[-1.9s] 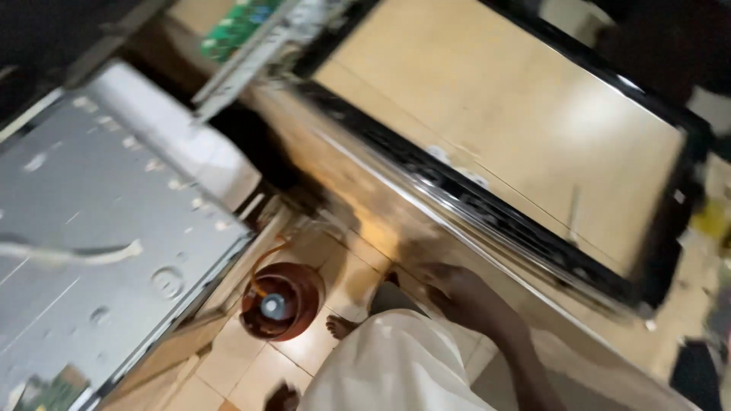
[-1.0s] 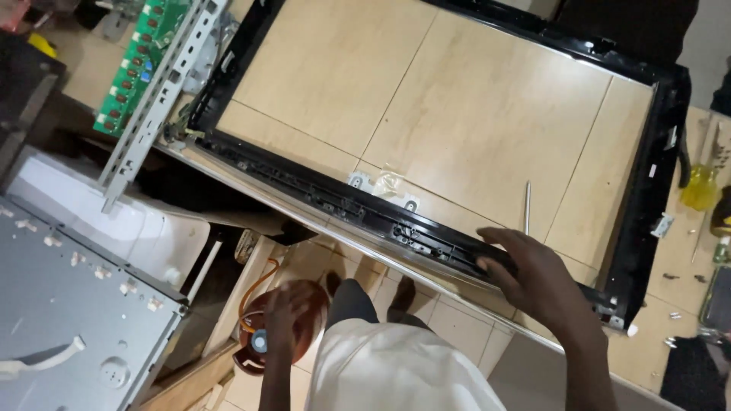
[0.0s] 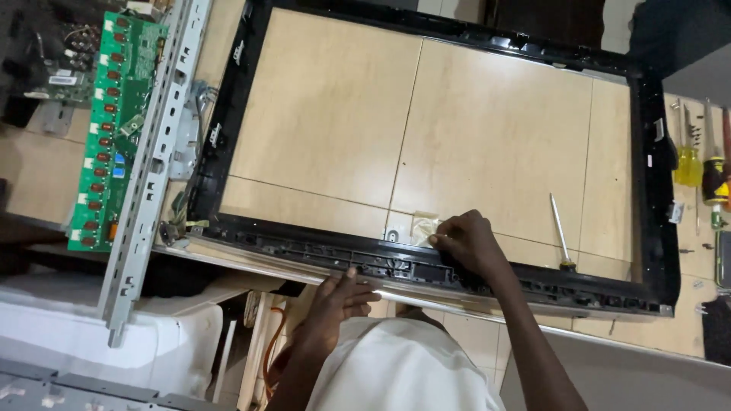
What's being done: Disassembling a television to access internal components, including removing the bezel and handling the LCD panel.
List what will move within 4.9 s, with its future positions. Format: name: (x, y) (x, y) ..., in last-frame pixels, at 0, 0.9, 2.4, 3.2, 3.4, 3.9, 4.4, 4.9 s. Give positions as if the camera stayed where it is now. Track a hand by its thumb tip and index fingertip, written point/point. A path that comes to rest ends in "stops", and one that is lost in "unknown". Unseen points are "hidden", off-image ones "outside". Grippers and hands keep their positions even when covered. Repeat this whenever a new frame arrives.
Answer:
grey metal mounting plate with tape: (418, 233) (438, 223) (466, 224) (323, 274) (283, 252) (332, 191) (336, 215) (424, 216)
left hand: (354, 269)/(362, 276) (353, 266)/(359, 274) (421, 269)/(419, 261) (326, 294)/(323, 285) (289, 275)/(291, 269) (333, 212)/(334, 205) (354, 236)/(355, 226) (439, 240)/(425, 218)
right hand: (431, 238)/(441, 244) (454, 211)/(458, 209) (495, 224)/(499, 223) (403, 170)/(407, 159) (394, 169)/(395, 162) (399, 171)/(407, 163) (410, 177)/(414, 168) (568, 226)/(567, 217)

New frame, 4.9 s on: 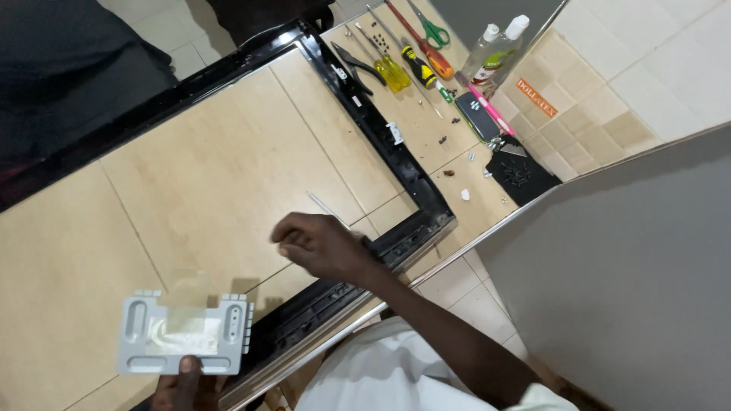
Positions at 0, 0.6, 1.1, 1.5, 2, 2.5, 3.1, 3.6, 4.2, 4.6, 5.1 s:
grey metal mounting plate with tape: (185, 335) (266, 280) (271, 270) (270, 275) (261, 280) (267, 275) (267, 277) (267, 275) (268, 277) (263, 280) (258, 291)
left hand: (191, 359)/(190, 332) (274, 298)/(262, 282) (279, 288)/(269, 275) (276, 295)/(268, 282) (270, 299)/(264, 285) (274, 295)/(264, 278) (275, 298)/(265, 281) (274, 298)/(264, 281) (275, 300)/(265, 281) (271, 302)/(264, 284) (258, 322)/(264, 305)
right hand: (282, 251)/(274, 245) (404, 227)/(404, 233) (423, 207)/(421, 215) (431, 204)/(428, 209) (486, 211)/(488, 205) (520, 206)/(519, 194) (533, 201)/(534, 187) (525, 208)/(525, 193) (518, 204)/(516, 198) (526, 213)/(523, 200) (422, 224)/(417, 214)

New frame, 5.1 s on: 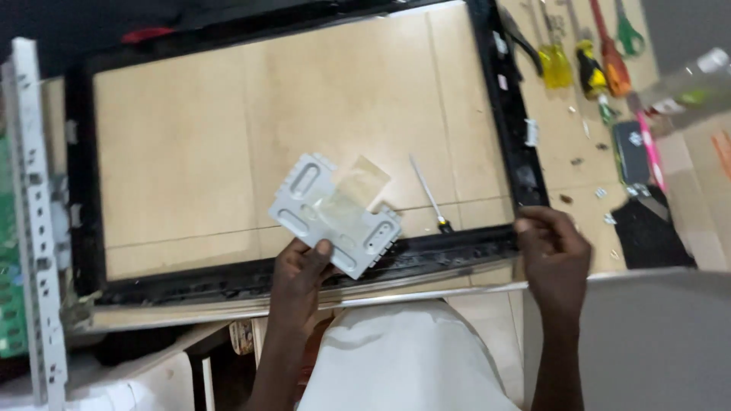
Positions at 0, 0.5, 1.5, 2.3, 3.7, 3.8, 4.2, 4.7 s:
grey metal mounting plate with tape: (336, 217) (240, 264) outside outside hidden hidden hidden hidden
left hand: (327, 244)/(334, 232) (222, 294)/(242, 277) (2, 352)/(7, 339) outside (197, 306)/(197, 274) (230, 311)/(230, 272) (279, 308)/(277, 261) (365, 306)/(365, 247)
right hand: (523, 227)/(523, 214) (290, 259)/(292, 256) (105, 299)/(124, 290) (300, 230)/(305, 227) (376, 256)/(379, 247) (392, 265)/(393, 257) (457, 230)/(463, 222) (449, 215)/(453, 219)

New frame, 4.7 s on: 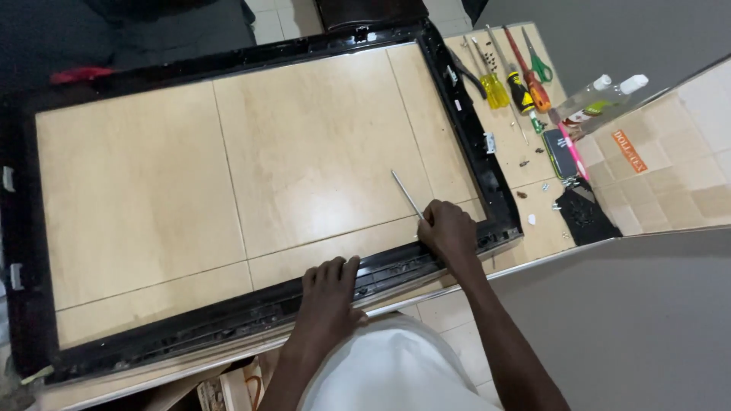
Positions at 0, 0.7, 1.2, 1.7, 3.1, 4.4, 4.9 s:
black-handled screwdriver: (420, 215) (465, 186) (550, 194) (512, 172) stops
small metal retaining clip: (490, 143) (490, 143) (490, 143) (490, 143) (495, 161) stops
right hand: (425, 223)/(429, 226) (459, 193)/(461, 195) (548, 198)/(549, 199) (508, 176)/(518, 168) (501, 157)/(499, 158) (498, 158)/(498, 160) (498, 165)/(498, 157)

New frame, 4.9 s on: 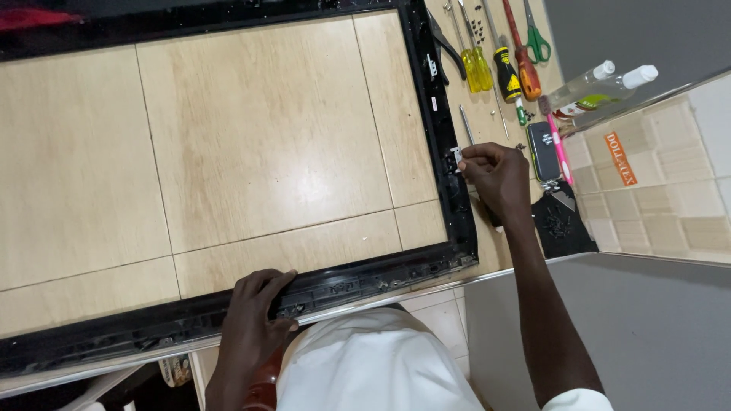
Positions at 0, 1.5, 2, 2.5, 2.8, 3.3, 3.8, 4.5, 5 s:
small metal retaining clip: (457, 159) (472, 170) (536, 163) (497, 126) (487, 127) (484, 126) (480, 125) (480, 125) (489, 129)
small metal retaining clip: (432, 65) (432, 65) (432, 65) (432, 65) (432, 65) (432, 65) (423, 52) (503, 28) hidden
left hand: (295, 325)/(296, 273) (385, 283)/(386, 262) (382, 295)/(382, 265) (372, 304)/(372, 267) (313, 312)/(313, 279) (261, 289)/(251, 260) (211, 286)/(195, 261) stops
right hand: (460, 164)/(461, 154) (481, 174)/(480, 164) (539, 169)/(534, 163) (498, 128)/(501, 122) (491, 129)/(495, 125) (480, 94)/(483, 94) (422, 53)/(429, 60) (492, 32)/(504, 22) (489, 123)/(493, 124)

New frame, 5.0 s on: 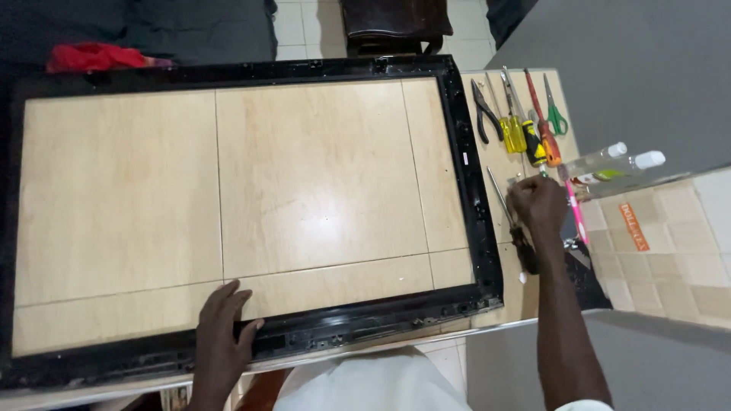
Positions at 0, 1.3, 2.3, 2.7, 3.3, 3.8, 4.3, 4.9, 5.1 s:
small metal retaining clip: (514, 192) outside outside hidden hidden hidden hidden hidden hidden
left hand: (256, 320)/(247, 295) outside outside outside outside outside outside outside outside
right hand: (514, 187)/(516, 187) outside outside outside outside outside outside outside outside

